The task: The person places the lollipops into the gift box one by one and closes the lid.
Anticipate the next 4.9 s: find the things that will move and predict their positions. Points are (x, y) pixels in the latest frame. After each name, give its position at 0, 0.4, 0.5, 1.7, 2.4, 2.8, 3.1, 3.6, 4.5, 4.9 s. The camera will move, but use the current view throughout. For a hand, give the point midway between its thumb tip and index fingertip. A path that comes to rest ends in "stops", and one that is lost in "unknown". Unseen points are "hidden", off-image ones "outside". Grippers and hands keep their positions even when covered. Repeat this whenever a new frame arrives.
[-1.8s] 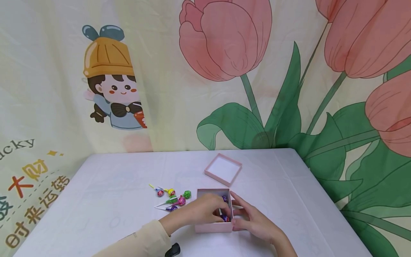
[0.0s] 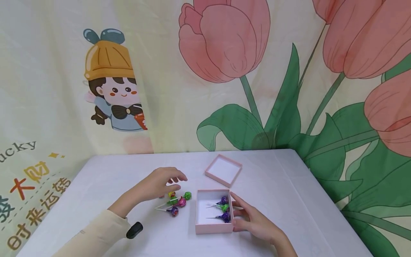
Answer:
yellow lollipop: (171, 194) (171, 194) (171, 194) (173, 191) (182, 183) (194, 184) (206, 187) (221, 192) (223, 202) (222, 201)
left hand: (174, 184) (165, 185) (165, 187) (165, 191) (174, 183) (185, 185) (197, 189) (213, 192) (213, 201) (212, 200)

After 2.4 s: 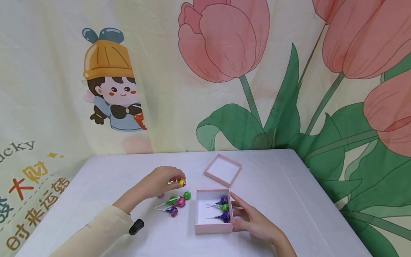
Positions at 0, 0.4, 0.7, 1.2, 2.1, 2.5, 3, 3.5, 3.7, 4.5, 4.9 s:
yellow lollipop: (182, 183) (194, 184) (206, 187) (221, 192) (222, 202) (221, 201) (221, 201) (218, 203) stops
left hand: (173, 183) (185, 185) (197, 189) (212, 191) (212, 201) (212, 200) (211, 201) (210, 202) (210, 202) (188, 180) (165, 179)

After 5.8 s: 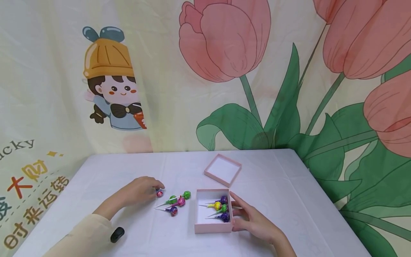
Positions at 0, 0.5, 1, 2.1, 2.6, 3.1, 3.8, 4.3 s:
blue and red lollipop: (159, 193) (159, 192) (159, 192) (189, 184) (214, 191) (221, 203) (220, 209) (220, 210)
left hand: (150, 190) (152, 192) (152, 192) (181, 185) (204, 192) (210, 202) (210, 208) (209, 210)

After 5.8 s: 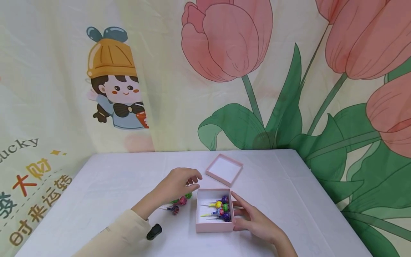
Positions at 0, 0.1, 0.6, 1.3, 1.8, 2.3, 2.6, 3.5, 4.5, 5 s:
green lollipop: (188, 195) (188, 195) (188, 195) (189, 193) (189, 191) (191, 185) (196, 184) (218, 198) (220, 215) (220, 217)
left hand: (190, 183) (186, 182) (180, 187) (181, 192) (181, 190) (183, 185) (187, 184) (209, 199) (210, 214) (211, 216)

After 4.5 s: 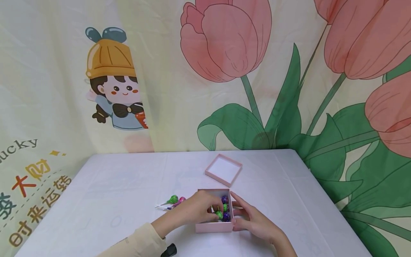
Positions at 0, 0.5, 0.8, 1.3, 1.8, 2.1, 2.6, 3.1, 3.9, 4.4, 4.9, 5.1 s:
green lollipop: (173, 199) (173, 199) (173, 199) (173, 199) (173, 199) (173, 199) (173, 199) (173, 199) (174, 198) (174, 195) (184, 190) (189, 189)
left hand: (210, 214) (210, 216) (210, 217) (210, 216) (208, 208) (197, 194) (175, 187) (167, 193) (167, 198) (167, 195) (175, 189) (180, 189)

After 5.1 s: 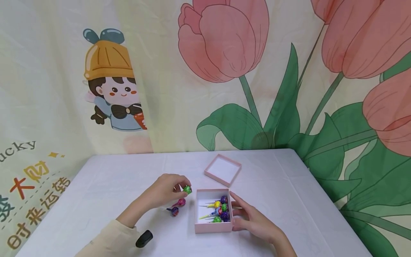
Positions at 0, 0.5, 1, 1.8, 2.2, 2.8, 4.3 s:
green lollipop: (187, 189) (198, 190) (212, 192) (214, 198) (215, 203) stops
left hand: (179, 190) (190, 190) (203, 192) (206, 199) (206, 202) (205, 203) (173, 184)

